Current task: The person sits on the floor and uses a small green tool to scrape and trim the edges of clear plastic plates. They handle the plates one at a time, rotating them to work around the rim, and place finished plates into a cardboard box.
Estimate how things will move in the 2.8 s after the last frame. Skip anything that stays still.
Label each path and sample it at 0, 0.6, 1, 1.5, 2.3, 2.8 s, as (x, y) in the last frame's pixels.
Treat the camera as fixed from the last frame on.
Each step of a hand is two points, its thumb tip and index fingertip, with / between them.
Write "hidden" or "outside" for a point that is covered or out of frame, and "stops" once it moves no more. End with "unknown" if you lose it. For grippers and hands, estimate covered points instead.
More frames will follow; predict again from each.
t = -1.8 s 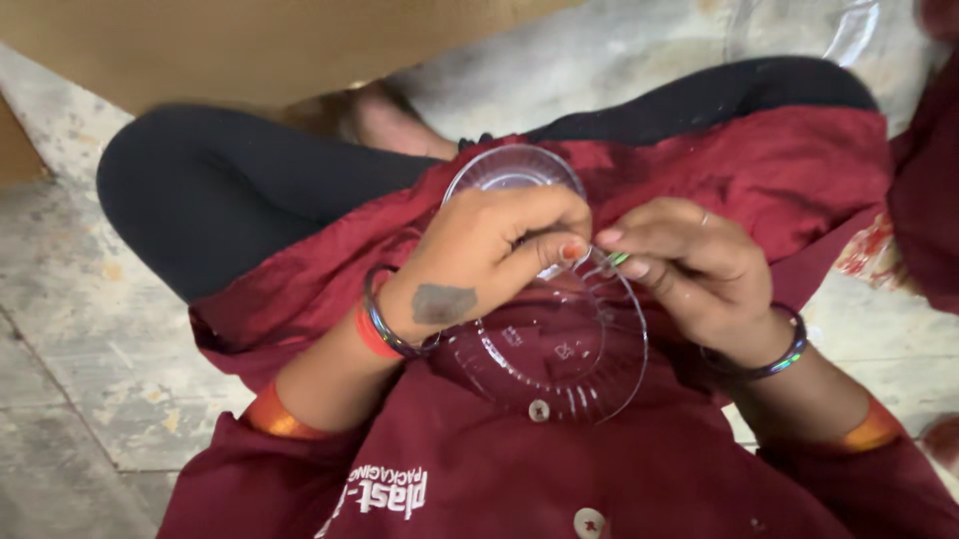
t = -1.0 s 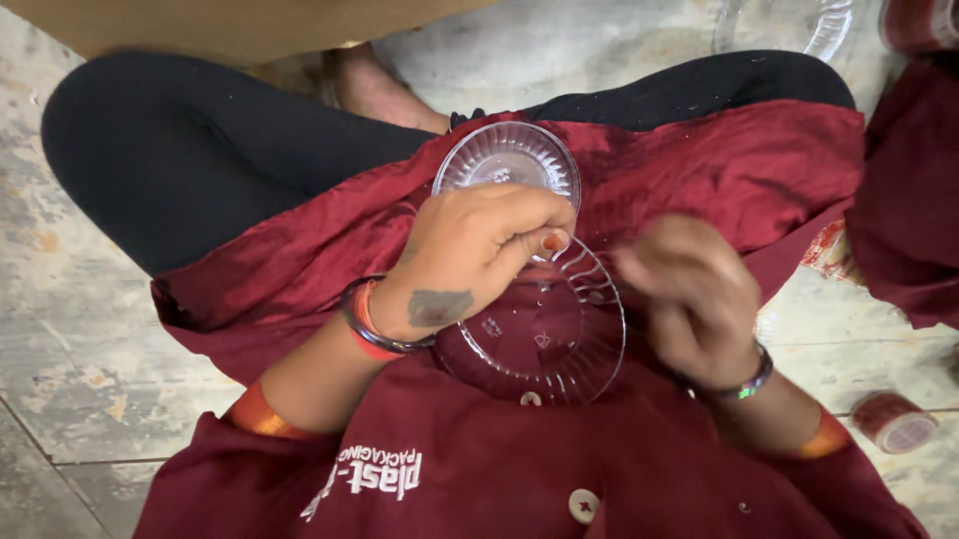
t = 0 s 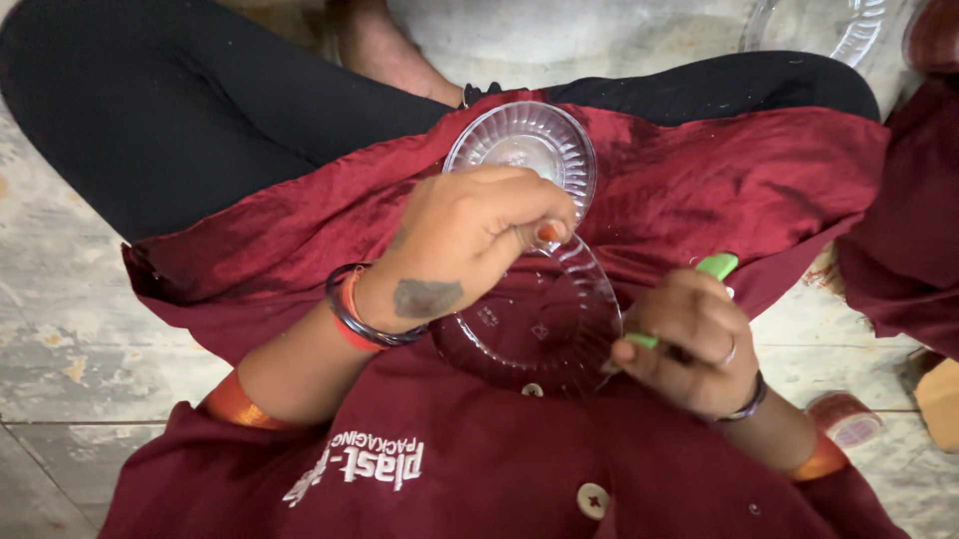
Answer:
small green scraping tool: (677, 304) (670, 317) (660, 271) (665, 273) (697, 320) (663, 255)
clear fluted plastic plate: (527, 311) (519, 310) (513, 311) (547, 241) (566, 310) (548, 347)
left hand: (529, 219)/(562, 218) (530, 209)/(542, 212) (527, 212)/(528, 210) (458, 151)/(474, 136) (489, 261)/(502, 211) (576, 267)/(563, 234)
right hand: (601, 334)/(621, 337) (593, 334)/(617, 343) (605, 295)/(609, 303) (673, 306)/(702, 213) (644, 298)/(668, 239) (662, 269)/(668, 238)

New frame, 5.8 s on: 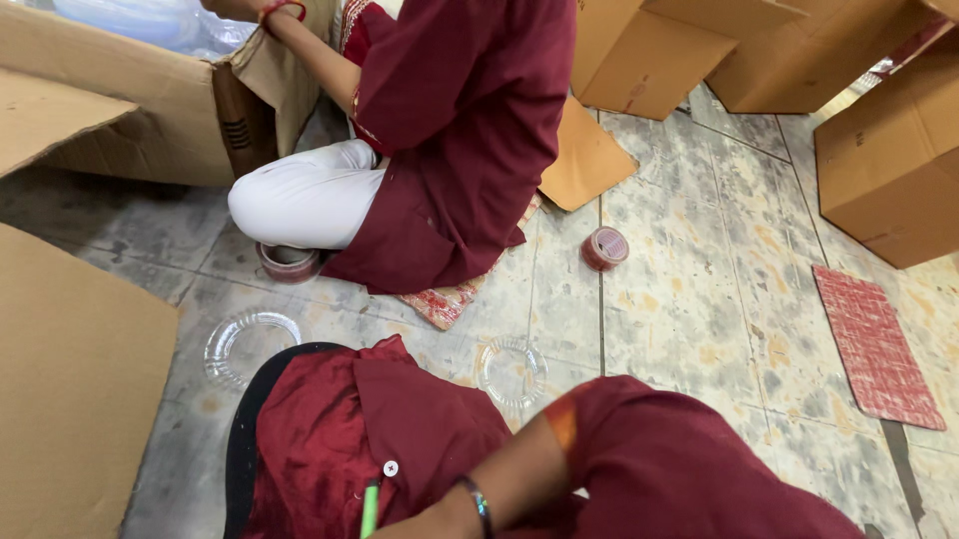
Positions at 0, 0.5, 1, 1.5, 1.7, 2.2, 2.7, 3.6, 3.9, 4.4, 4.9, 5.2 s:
small green scraping tool: hidden hidden outside outside outside hidden hidden (317, 475) hidden hidden hidden hidden
clear fluted plastic plate: hidden hidden outside outside outside outside outside outside outside outside (211, 527) (231, 498)

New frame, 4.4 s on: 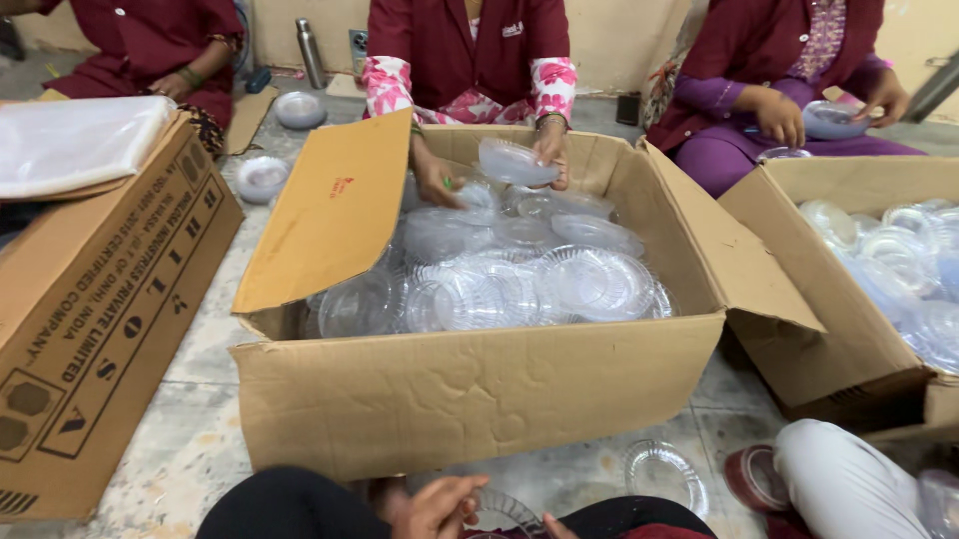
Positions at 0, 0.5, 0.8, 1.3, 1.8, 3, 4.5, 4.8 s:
clear fluted plastic plate: (498, 520) (533, 530) (554, 537) outside outside outside outside outside
left hand: (465, 497)/(488, 474) outside/(527, 524) (496, 521)/(504, 500) (487, 526)/(499, 509) outside outside outside outside
right hand: (541, 512)/(529, 489) outside/(526, 527) (528, 536)/(520, 503) (528, 517)/(520, 475) outside outside outside outside

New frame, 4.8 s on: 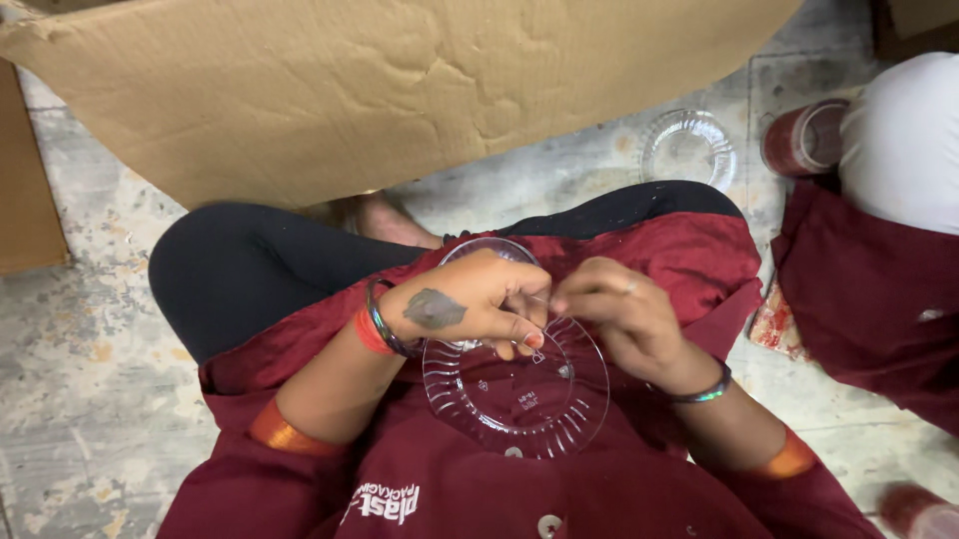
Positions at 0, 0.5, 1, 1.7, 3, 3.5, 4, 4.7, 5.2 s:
small green scraping tool: (631, 301) (641, 304) (648, 306) (650, 334) (680, 338) (629, 335) (614, 267) (639, 360) (612, 377)
clear fluted plastic plate: (515, 379) (522, 330) (512, 333) (509, 382) (570, 309) (535, 345) (532, 354) (514, 362) (488, 342)
left hand: (536, 337)/(534, 326) (540, 313)/(533, 308) (528, 314)/(524, 309) (531, 338)/(520, 332) (495, 277)/(502, 228) (528, 298)/(534, 276) (519, 293)/(535, 280) (502, 288)/(514, 280) (439, 283)/(445, 273)
right hand: (602, 324)/(579, 319) (600, 301)/(601, 297) (588, 315)/(589, 309) (614, 357)/(600, 358) (655, 294)/(670, 261) (597, 311)/(590, 280) (626, 271)/(604, 253) (612, 371)/(591, 369) (578, 400)/(567, 390)

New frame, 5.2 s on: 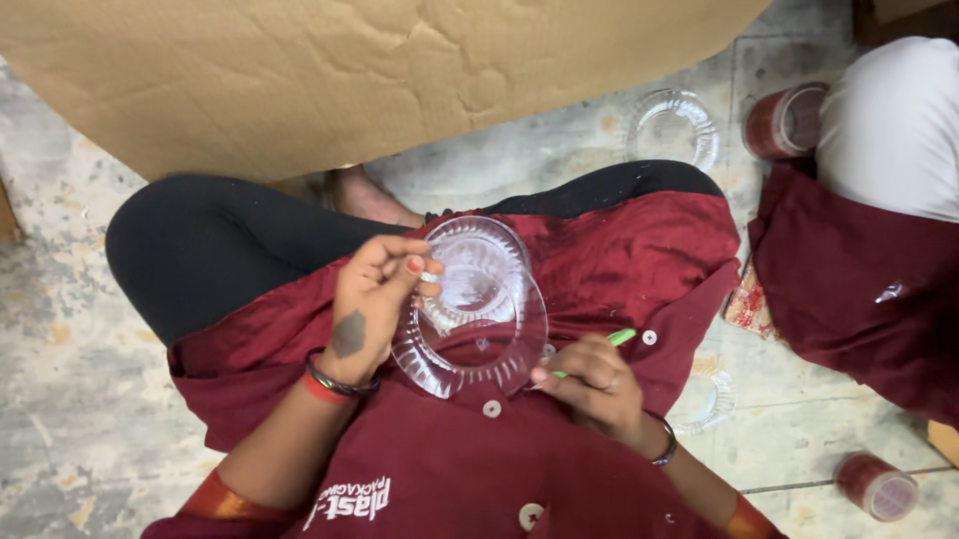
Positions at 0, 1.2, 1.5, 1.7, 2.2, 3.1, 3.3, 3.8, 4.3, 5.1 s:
small green scraping tool: (592, 353) (746, 140) (751, 143) (791, 174) (615, 216) (568, 246) (616, 268) (617, 293) (611, 321) (606, 279)
clear fluted plastic plate: (469, 320) (668, 138) stops
clear fluted plastic plate: (474, 268) (474, 268) (474, 268) (473, 261) (493, 242) (491, 336) (491, 348) (479, 349) (506, 292) (505, 335)
left hand: (419, 260)/(426, 250) (661, 116)/(693, 48) (654, 150)/(639, 134) (493, 246)/(500, 197) (442, 200)/(453, 189) (467, 255)/(516, 233) (467, 262)/(511, 248) (443, 261)/(478, 247) (433, 247)/(441, 221) (489, 270)/(514, 245)
right hand: (558, 376)/(547, 366) (736, 100)/(736, 94) (724, 108)/(763, 97) (758, 141)/(788, 120) (567, 221)/(583, 166) (575, 268)/(536, 256) (579, 315)/(545, 299) (585, 337)/(554, 322) (563, 335)/(586, 244) (583, 269)/(565, 260)

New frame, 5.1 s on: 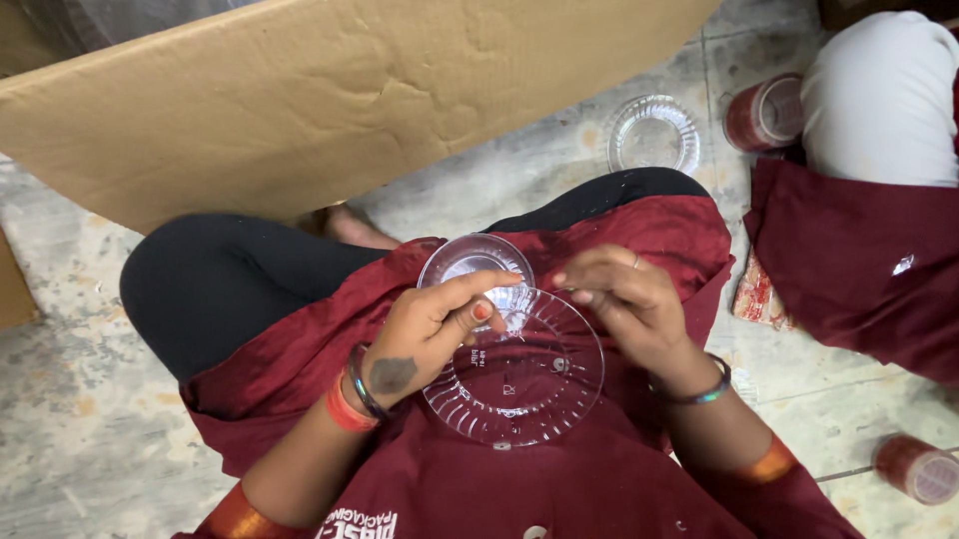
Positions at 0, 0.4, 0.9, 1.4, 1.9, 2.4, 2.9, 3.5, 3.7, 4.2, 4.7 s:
small green scraping tool: (607, 300) (603, 280) (585, 290) hidden hidden hidden (575, 315) (550, 305) (545, 316) (596, 330) (574, 299)
clear fluted plastic plate: (514, 367) (513, 371) (513, 375) (514, 378) (508, 377) (501, 365) (487, 358) (492, 376) stops
left hand: (489, 305)/(512, 277) (491, 308)/(513, 293) (484, 307)/(509, 292) (479, 317)/(502, 302) (471, 317)/(494, 302) (456, 308)/(475, 287) (473, 288)/(466, 285) (513, 316)/(514, 305) (514, 321)/(516, 308) (513, 319)/(514, 316) (513, 315)/(513, 308)
right hand: (584, 291)/(564, 284) (578, 315)/(552, 322) (585, 336)/(560, 333) (610, 344)/(583, 336) (616, 344)/(602, 342) (618, 336)/(615, 326) (572, 333)/(548, 292) (561, 312)/(544, 294) (558, 313)/(546, 301) (557, 376)/(557, 368) (560, 339)/(545, 341)

